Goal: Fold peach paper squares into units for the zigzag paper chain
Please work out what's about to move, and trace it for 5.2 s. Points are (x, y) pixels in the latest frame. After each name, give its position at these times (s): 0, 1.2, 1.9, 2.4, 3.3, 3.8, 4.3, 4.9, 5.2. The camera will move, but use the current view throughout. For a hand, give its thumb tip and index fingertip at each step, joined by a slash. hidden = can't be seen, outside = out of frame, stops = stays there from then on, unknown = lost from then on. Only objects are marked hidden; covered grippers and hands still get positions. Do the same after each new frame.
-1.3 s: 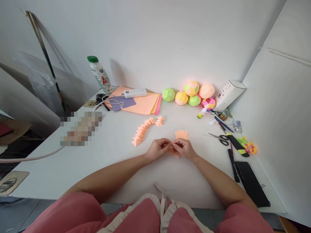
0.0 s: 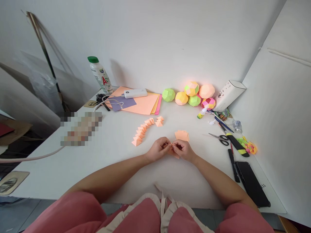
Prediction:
left hand: (171, 145)/(170, 148) (170, 142)/(171, 145) (170, 142)/(170, 146) (170, 142)/(170, 145) (171, 145)/(174, 147) stops

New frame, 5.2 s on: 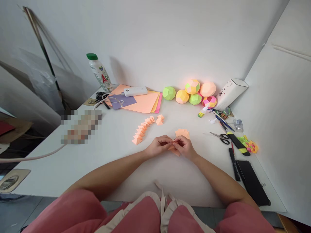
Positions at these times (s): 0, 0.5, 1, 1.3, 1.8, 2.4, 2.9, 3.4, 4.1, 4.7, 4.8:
left hand: (172, 144)/(175, 145) (172, 145)/(174, 145) (174, 145)/(174, 145) (173, 144)/(172, 147) (173, 145)/(171, 148) (173, 144)/(170, 147) (172, 143)/(168, 146) (172, 142)/(168, 146) (171, 140)/(165, 145) (169, 137)/(172, 146) (169, 137)/(171, 147)

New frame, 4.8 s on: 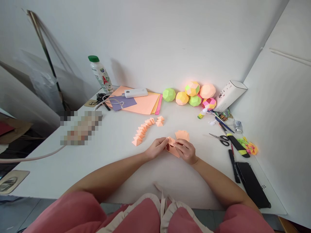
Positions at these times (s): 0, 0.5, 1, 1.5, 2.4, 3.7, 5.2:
left hand: (169, 138)/(171, 148) (170, 140)/(171, 147) (172, 142)/(171, 148) (173, 145)/(175, 150) (171, 143)/(174, 147) (172, 146)/(168, 151) (168, 142)/(172, 138)

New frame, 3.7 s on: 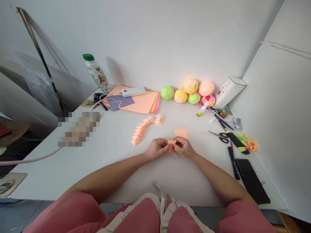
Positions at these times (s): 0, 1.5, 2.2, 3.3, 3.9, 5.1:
left hand: (171, 145)/(167, 150) (168, 141)/(171, 137) (170, 144)/(173, 136) (169, 146)/(173, 138) (169, 139)/(168, 144) (171, 145)/(168, 149)
right hand: (174, 146)/(174, 147) (173, 145)/(171, 145) (173, 144)/(174, 138) (175, 146)/(175, 146) (173, 144)/(175, 148) (173, 144)/(173, 144)

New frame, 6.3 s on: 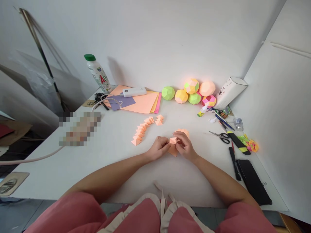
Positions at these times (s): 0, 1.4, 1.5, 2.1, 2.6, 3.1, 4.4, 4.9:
peach paper folded into a small unit: (173, 140) (172, 141) (172, 140) (176, 136) (172, 137) (159, 126) stops
left hand: (170, 144)/(166, 149) (169, 140)/(169, 143) (168, 139)/(169, 142) (172, 147)/(176, 147) (172, 150)/(174, 153) (172, 151)/(175, 153) (173, 151)/(176, 153) (173, 149)/(170, 141)
right hand: (177, 144)/(174, 136) (175, 143)/(171, 142) (175, 142)/(173, 141) (180, 136)/(178, 138) (177, 138)/(175, 140) (163, 125)/(163, 129) (166, 121)/(165, 124) (166, 121)/(165, 125)

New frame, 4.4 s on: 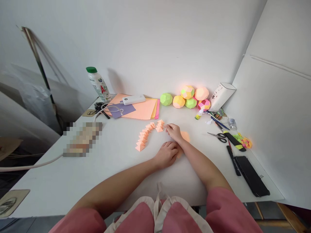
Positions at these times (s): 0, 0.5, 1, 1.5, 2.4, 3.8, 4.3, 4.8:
peach paper square: (179, 153) (179, 153) (177, 148) (175, 143) (173, 137) (173, 132) stops
left hand: (176, 153)/(178, 156) (175, 152)/(171, 145) (172, 151)/(171, 150) (171, 146)/(173, 145) (172, 143)/(169, 137) (169, 139)/(170, 139) (169, 139)/(169, 141) (169, 139)/(169, 142)
right hand: (166, 126)/(165, 129) (166, 126)/(166, 129) (166, 126)/(166, 130) (167, 130)/(163, 128) (172, 137)/(173, 140) (171, 140)/(173, 145) (173, 138)/(173, 139) (173, 138)/(173, 140)

